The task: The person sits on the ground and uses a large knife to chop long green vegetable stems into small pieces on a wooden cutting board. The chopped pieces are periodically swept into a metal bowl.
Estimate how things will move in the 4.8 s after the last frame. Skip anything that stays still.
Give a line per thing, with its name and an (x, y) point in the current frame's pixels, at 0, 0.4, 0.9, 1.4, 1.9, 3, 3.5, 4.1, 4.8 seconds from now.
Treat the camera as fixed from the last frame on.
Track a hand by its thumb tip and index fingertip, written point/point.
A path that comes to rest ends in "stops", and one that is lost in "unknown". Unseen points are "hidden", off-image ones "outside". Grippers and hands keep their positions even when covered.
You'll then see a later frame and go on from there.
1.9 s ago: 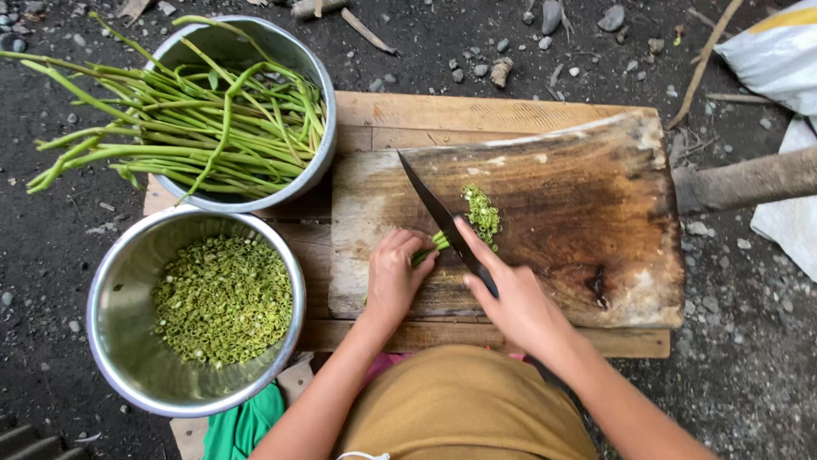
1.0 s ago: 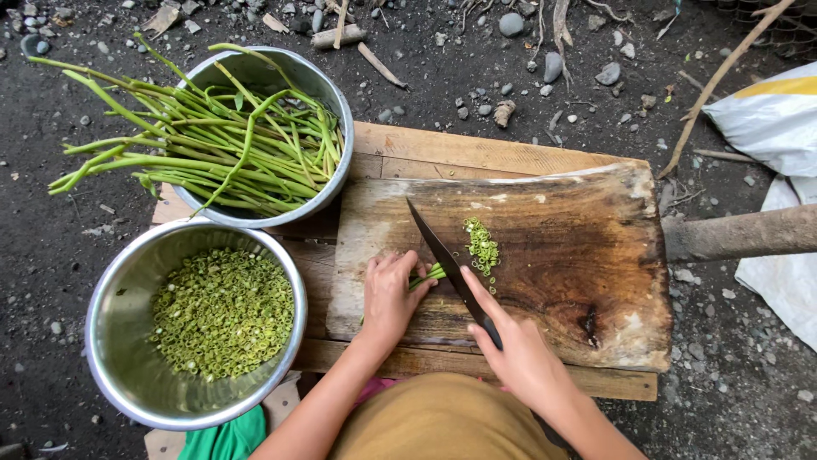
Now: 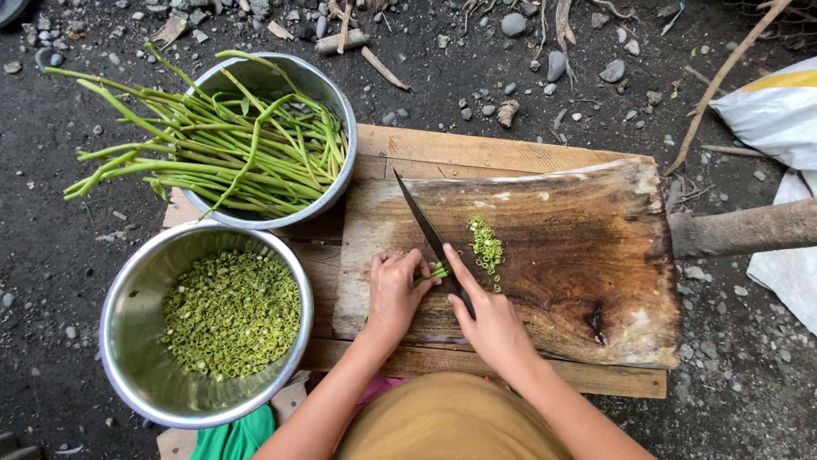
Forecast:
large black knife: (457, 282) (455, 282) (494, 281) (475, 287) (484, 291) (481, 288) (469, 282) (478, 288) (474, 288)
small bunch of green stems: (424, 277) (423, 276) (437, 271) stops
left hand: (437, 279)/(421, 273) (435, 280)/(421, 274) (449, 276)/(437, 251) (449, 285)/(440, 260) stops
right hand: (450, 298)/(451, 239) (445, 301)/(448, 246) (490, 311)/(497, 255) (472, 311)/(474, 254) (478, 310)/(481, 252) (475, 309)/(478, 250) (466, 301)/(471, 245) stops

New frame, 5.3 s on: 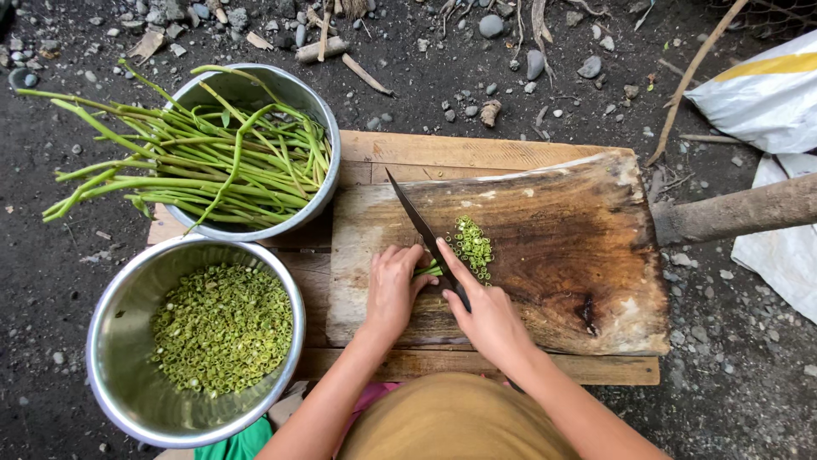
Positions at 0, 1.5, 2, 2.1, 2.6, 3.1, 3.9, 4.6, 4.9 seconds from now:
large black knife: (451, 279) (472, 281) (472, 287) (475, 286) (467, 281) (470, 288) (456, 283) (455, 287) (490, 292)
small bunch of green stems: (425, 272) (441, 267) (431, 271) (432, 272) (433, 273) (429, 272) (425, 273) (431, 270) (437, 268)
left hand: (434, 279)/(422, 265) (441, 277)/(437, 268) (437, 277)/(426, 249) (436, 276)/(425, 243) (436, 277)/(425, 241) (435, 276)/(423, 250) (435, 275)/(421, 258) (435, 279)/(420, 261) (446, 273)/(429, 256)
right hand: (448, 298)/(448, 242) (467, 305)/(472, 247) (466, 308)/(471, 248) (469, 309)/(473, 251) (463, 303)/(465, 248) (460, 304)/(463, 247) (456, 304)/(459, 247) (450, 304)/(455, 249) (491, 325)/(488, 272)

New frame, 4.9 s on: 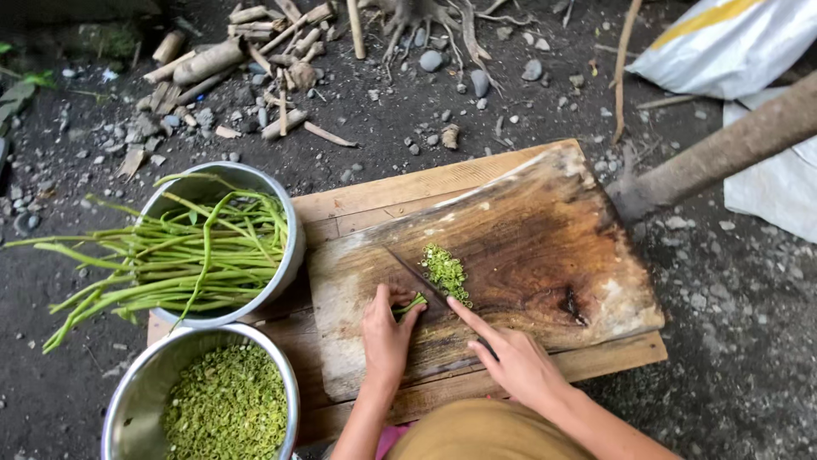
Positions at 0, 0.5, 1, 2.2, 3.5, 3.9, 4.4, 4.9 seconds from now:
large black knife: (462, 314) (450, 322) (445, 321) (439, 318) (434, 320) (457, 322) (457, 318) (452, 311)
small bunch of green stems: (411, 304) (414, 311) (409, 313) (405, 308) (414, 315) (424, 305) stops
left hand: (421, 307)/(400, 295) (425, 310)/(401, 292) (415, 323)/(398, 304) (411, 317)/(400, 312) (413, 320)/(405, 315) (427, 312)/(421, 305) stops
right hand: (472, 346)/(455, 296) (451, 344)/(437, 288) (449, 343)/(434, 290) (441, 338)/(425, 288) (431, 336)/(418, 289) (457, 339)/(446, 284) (459, 339)/(447, 283) (449, 328)/(440, 275)

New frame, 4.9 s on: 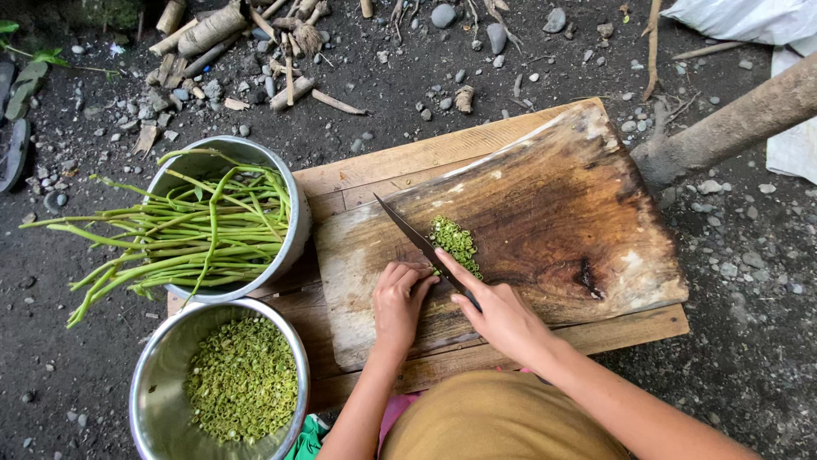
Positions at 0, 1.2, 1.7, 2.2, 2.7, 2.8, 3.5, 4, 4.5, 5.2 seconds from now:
large black knife: (456, 281) (443, 284) (443, 287) (428, 281) (439, 289) (429, 282) (435, 288) (425, 288) (450, 285) (446, 284)
small bunch of green stems: (434, 272) (417, 275) (419, 277) (419, 276) (413, 280) (408, 281) (417, 280) (415, 282) (427, 280) (422, 279)
left hand: (433, 279)/(424, 272) (413, 289)/(406, 279) (416, 285)/(406, 282) (418, 286)/(408, 281) (415, 283)/(399, 270) (415, 282)/(397, 271) (415, 286)/(398, 274) (413, 285)/(396, 272) (428, 282)/(409, 268) (424, 283)/(412, 277)
right hand: (453, 298)/(442, 244) (445, 303)/(434, 251) (446, 308)/(431, 255) (439, 301)/(425, 252) (436, 303)/(421, 252) (436, 302)/(423, 252) (432, 307)/(419, 256) (428, 306)/(414, 257) (453, 305)/(441, 253) (448, 304)/(435, 255)

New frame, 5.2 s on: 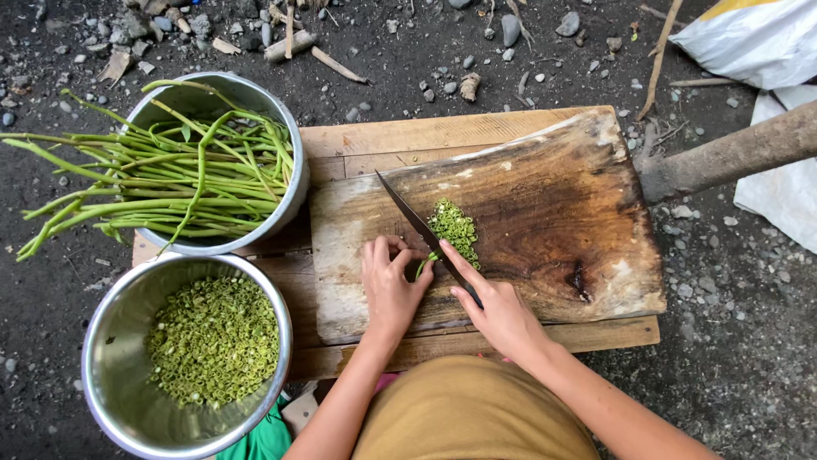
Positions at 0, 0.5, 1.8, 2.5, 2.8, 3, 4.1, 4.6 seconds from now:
left hand: (427, 266)/(416, 258) (427, 265)/(414, 261) (427, 265)/(417, 258) (421, 281)/(411, 264) (416, 284)/(412, 276) (416, 284)/(412, 276) (415, 275)/(403, 262) (413, 271)/(403, 256)

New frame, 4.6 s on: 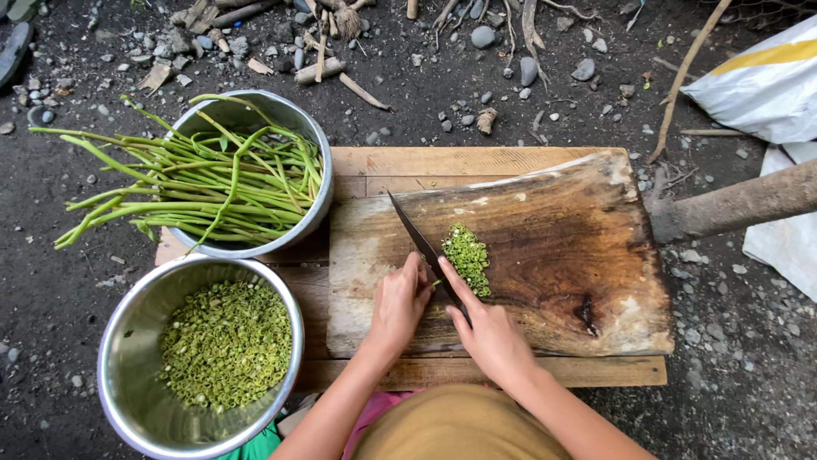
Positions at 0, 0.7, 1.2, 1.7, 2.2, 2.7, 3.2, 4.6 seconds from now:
large black knife: (449, 290) (448, 290) (465, 289) (523, 305) (510, 332) (550, 302) (500, 320) (270, 341)
small pile of chopped green stem pieces: (466, 258) (466, 258) (466, 258) (484, 263) (500, 272) (499, 280) hidden hidden
left hand: (424, 288)/(417, 271) (429, 287)/(422, 277) (426, 277)/(422, 273) (505, 327)/(511, 275) (515, 314)/(511, 255) (497, 247)/(455, 174) (505, 257)/(451, 220) (102, 335)/(41, 324)
right hand: (447, 308)/(446, 255) (445, 308)/(443, 254) (459, 310)/(462, 254) (538, 300)/(522, 268) (504, 352)/(533, 266) (569, 330)/(563, 315) (513, 337)/(510, 300) (292, 364)/(272, 313)

